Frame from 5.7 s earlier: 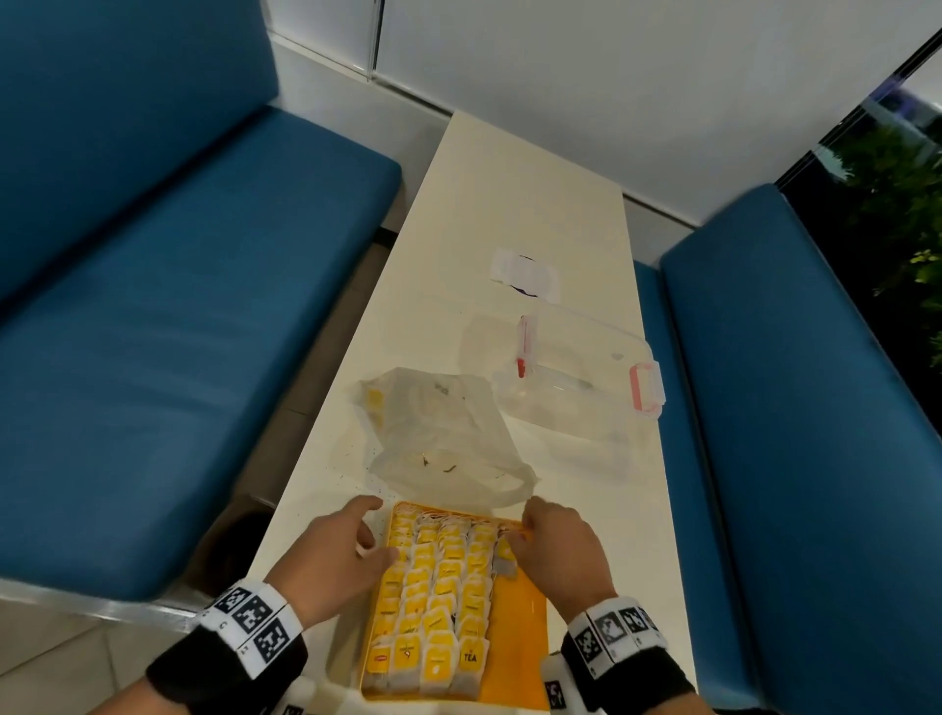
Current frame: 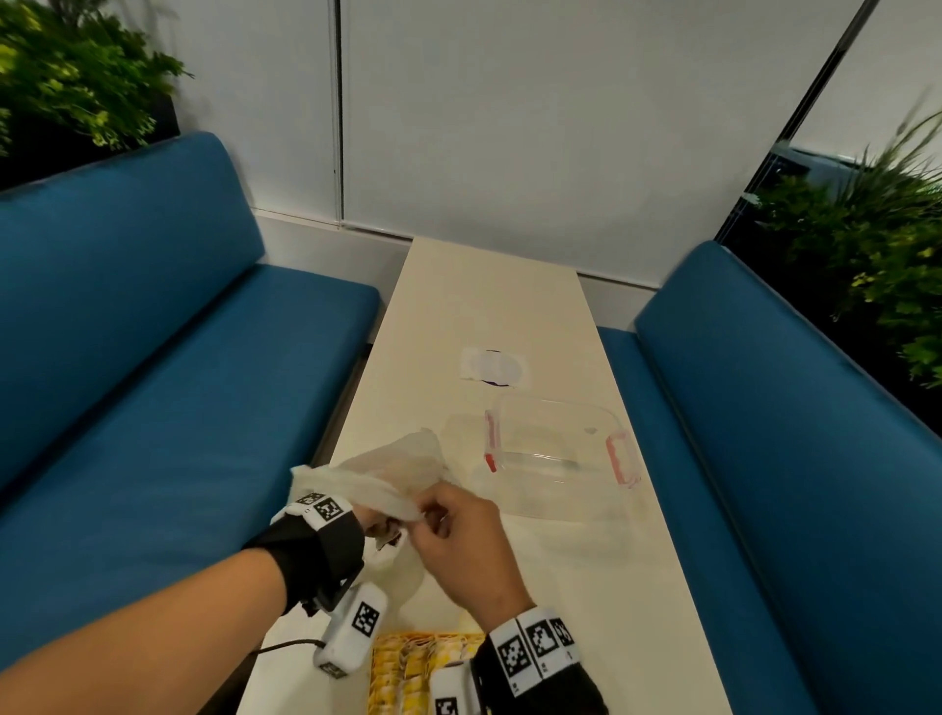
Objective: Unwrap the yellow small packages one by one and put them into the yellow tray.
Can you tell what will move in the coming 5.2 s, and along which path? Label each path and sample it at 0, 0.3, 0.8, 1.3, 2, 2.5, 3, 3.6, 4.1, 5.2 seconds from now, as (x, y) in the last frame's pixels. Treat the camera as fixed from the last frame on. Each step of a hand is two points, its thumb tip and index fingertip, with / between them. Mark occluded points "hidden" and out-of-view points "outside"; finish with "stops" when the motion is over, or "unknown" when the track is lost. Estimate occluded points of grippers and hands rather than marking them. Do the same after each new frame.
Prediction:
translucent plastic bag: (383, 472) (396, 497) (391, 531) (407, 534) (408, 532) (380, 536) stops
bunch of yellow-tagged tea bags: hidden (393, 509) (288, 520) (272, 571) (290, 602) (339, 616) (379, 629) (348, 670) (353, 678) (373, 700)
yellow-tagged tea bag: hidden hidden (362, 492) (333, 551) (347, 586) (395, 599) (446, 608) outside (505, 709) hidden
left hand: (386, 506)/(388, 510) (427, 495)/(418, 510) (347, 520)/(349, 524) (323, 569)/(328, 556) (336, 604)/(342, 593) (387, 617)/(390, 615) (424, 637)/(430, 612) (390, 680)/(388, 670) (388, 691)/(386, 681) (372, 581)/(419, 692)
right hand: (410, 521)/(408, 517) (465, 491)/(460, 492) (444, 481)/(440, 484) (480, 495)/(464, 489) (470, 496)/(457, 484) (435, 572)/(438, 565) (471, 600)/(471, 602) outside (530, 673)/(520, 682) (395, 676)/(363, 647)

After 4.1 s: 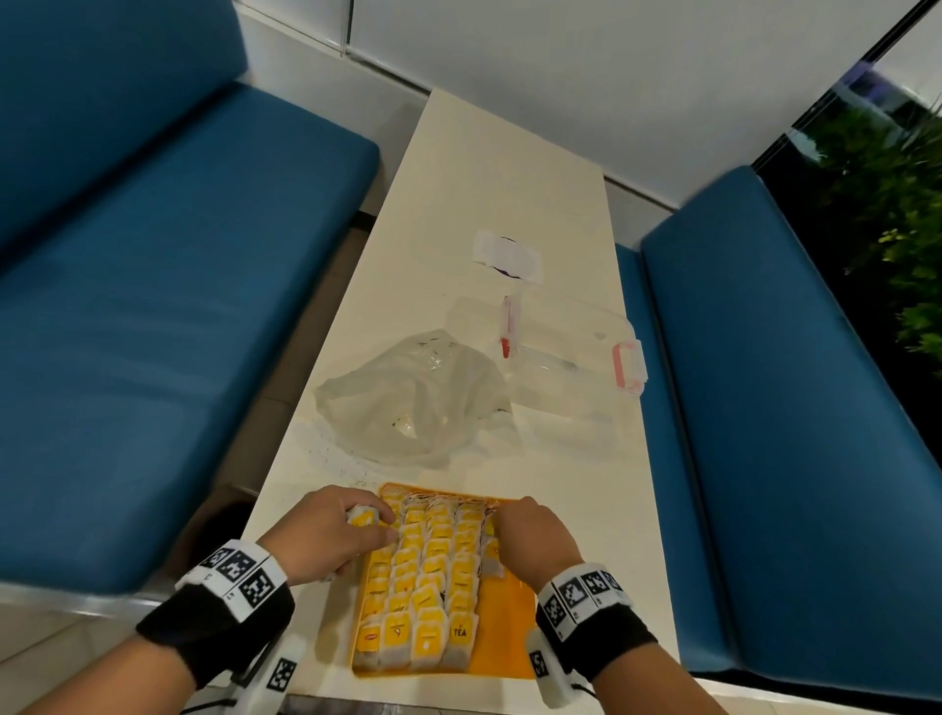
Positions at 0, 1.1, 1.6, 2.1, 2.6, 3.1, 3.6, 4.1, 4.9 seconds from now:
bunch of yellow-tagged tea bags: (364, 517) (392, 537) (385, 553) (392, 552) (380, 535) (377, 546) (375, 548) (382, 531) (401, 513)
yellow-tagged tea bag: hidden hidden hidden hidden (486, 485) (503, 606) (489, 560) hidden hidden
left hand: (397, 531)/(394, 523) (397, 436)/(433, 535) (412, 446)/(436, 532) (429, 458)/(441, 550) (420, 481)/(424, 524) (417, 496)/(420, 530) (415, 495)/(418, 531) (406, 460)/(423, 524) (428, 445)/(444, 497)
right hand: (520, 533)/(508, 539) (415, 520)/(386, 492) (435, 534)/(384, 526) (446, 522)/(423, 525) (508, 496)/(499, 500) (518, 582)/(507, 589) (514, 535)/(509, 541) (474, 504)/(472, 484) (434, 498)/(433, 497)

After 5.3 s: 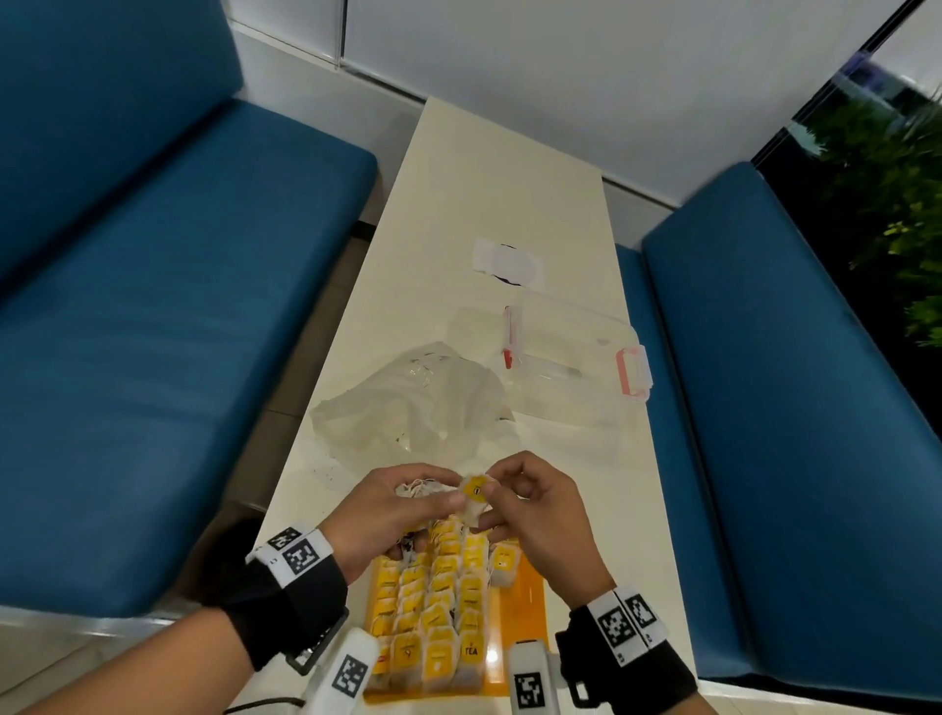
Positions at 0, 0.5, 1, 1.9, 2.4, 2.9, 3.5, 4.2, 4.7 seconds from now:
bunch of yellow-tagged tea bags: (418, 494) (426, 500) (358, 518) (352, 517) (394, 508) (404, 522) (389, 543) (449, 575) (378, 543)
yellow-tagged tea bag: (474, 495) (480, 504) (519, 642) (495, 585) hidden hidden hidden hidden hidden
yellow-tagged tea bag: hidden hidden hidden hidden hidden (439, 532) (491, 612) (490, 585) (526, 645)
left hand: (465, 491)/(464, 481) (461, 513)/(459, 503) (395, 523)/(384, 514) (393, 524)/(381, 517) (416, 466)/(434, 466) (419, 482)/(437, 472) (428, 505)/(426, 509) (482, 591)/(483, 585) (408, 546)/(403, 518)
right hand: (488, 484)/(489, 483) (504, 498)/(501, 497) (533, 598)/(518, 616) (512, 545)/(500, 549) (424, 560)/(433, 522) (442, 544)/(455, 532) (510, 612)/(518, 583) (490, 588)/(486, 568) (545, 615)/(525, 621)

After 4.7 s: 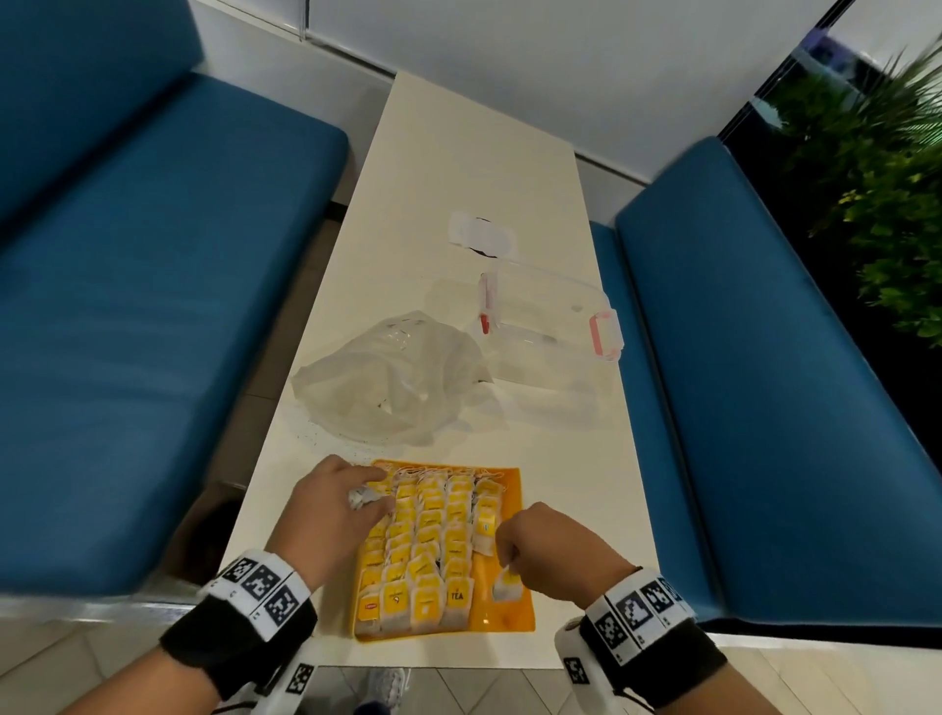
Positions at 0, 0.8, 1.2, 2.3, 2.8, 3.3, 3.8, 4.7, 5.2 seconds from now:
bunch of yellow-tagged tea bags: (364, 498) (356, 498) (355, 496) (400, 526) (414, 500) (401, 497) (420, 499) (355, 485) (355, 483)
yellow-tagged tea bag: hidden hidden hidden hidden hidden (445, 479) (463, 512) (488, 570) hidden
left hand: (393, 499)/(387, 474) (381, 499)/(366, 456) (385, 504)/(369, 461) (419, 484)/(449, 486) (408, 459)/(437, 466) (414, 463)/(425, 458) (464, 526)/(466, 489) (382, 491)/(374, 453) (383, 492)/(375, 453)
right hand: (526, 556)/(507, 563) (491, 556)/(490, 567) (483, 554)/(481, 568) (424, 527)/(388, 502) (421, 501)/(451, 482) (452, 481)/(460, 481) (482, 501)/(470, 502) (498, 539)/(493, 547) (494, 521)/(485, 514)

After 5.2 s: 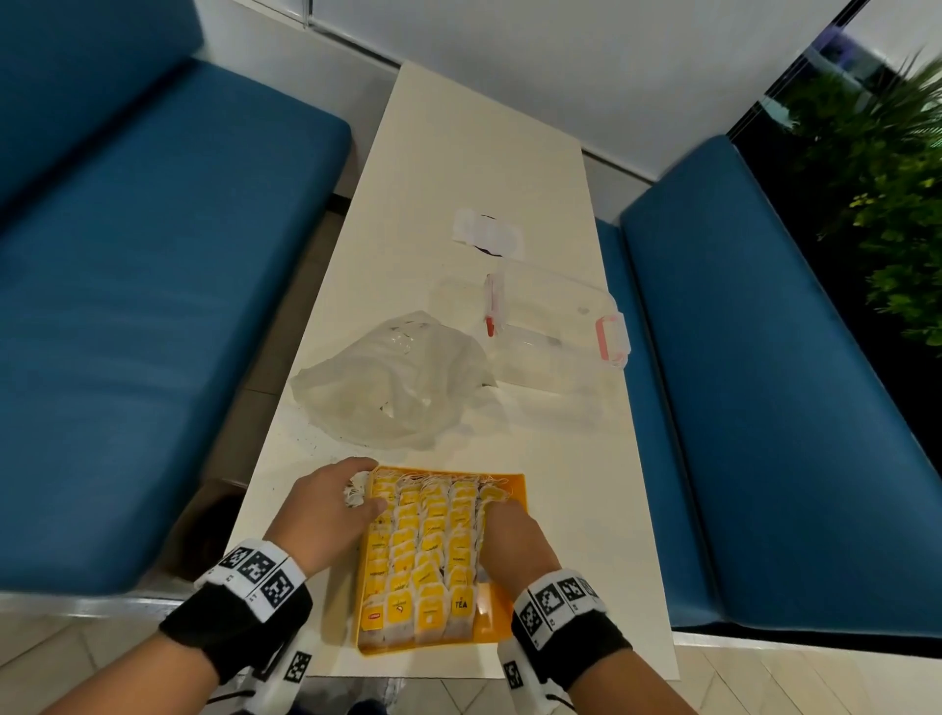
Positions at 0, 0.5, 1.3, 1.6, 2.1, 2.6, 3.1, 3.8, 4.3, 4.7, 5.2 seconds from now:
bunch of yellow-tagged tea bags: (356, 489) (387, 491) (398, 491) (387, 495) (413, 510) (412, 519) (360, 493) (361, 494) (376, 501) (378, 487) (360, 480)
yellow-tagged tea bag: hidden hidden hidden (445, 495) (472, 536) (501, 574) (493, 589) hidden hidden hidden hidden
left hand: (385, 499)/(377, 458) (387, 441)/(420, 465) (405, 450)/(425, 458) (413, 462)/(416, 463) (457, 531)/(457, 514) (448, 531)/(450, 507) (385, 506)/(375, 460) (386, 506)/(380, 457) (394, 457)/(409, 473) (378, 439)/(416, 460) (380, 441)/(378, 454)
right hand: (497, 529)/(487, 522) (404, 522)/(411, 499) (431, 489)/(420, 483) (475, 487)/(467, 491) (497, 538)/(486, 537) (525, 555)/(505, 564) (511, 554)/(499, 551) (480, 583)/(475, 579) (444, 528)/(440, 514) (365, 519)/(373, 496) (460, 488)/(454, 483)

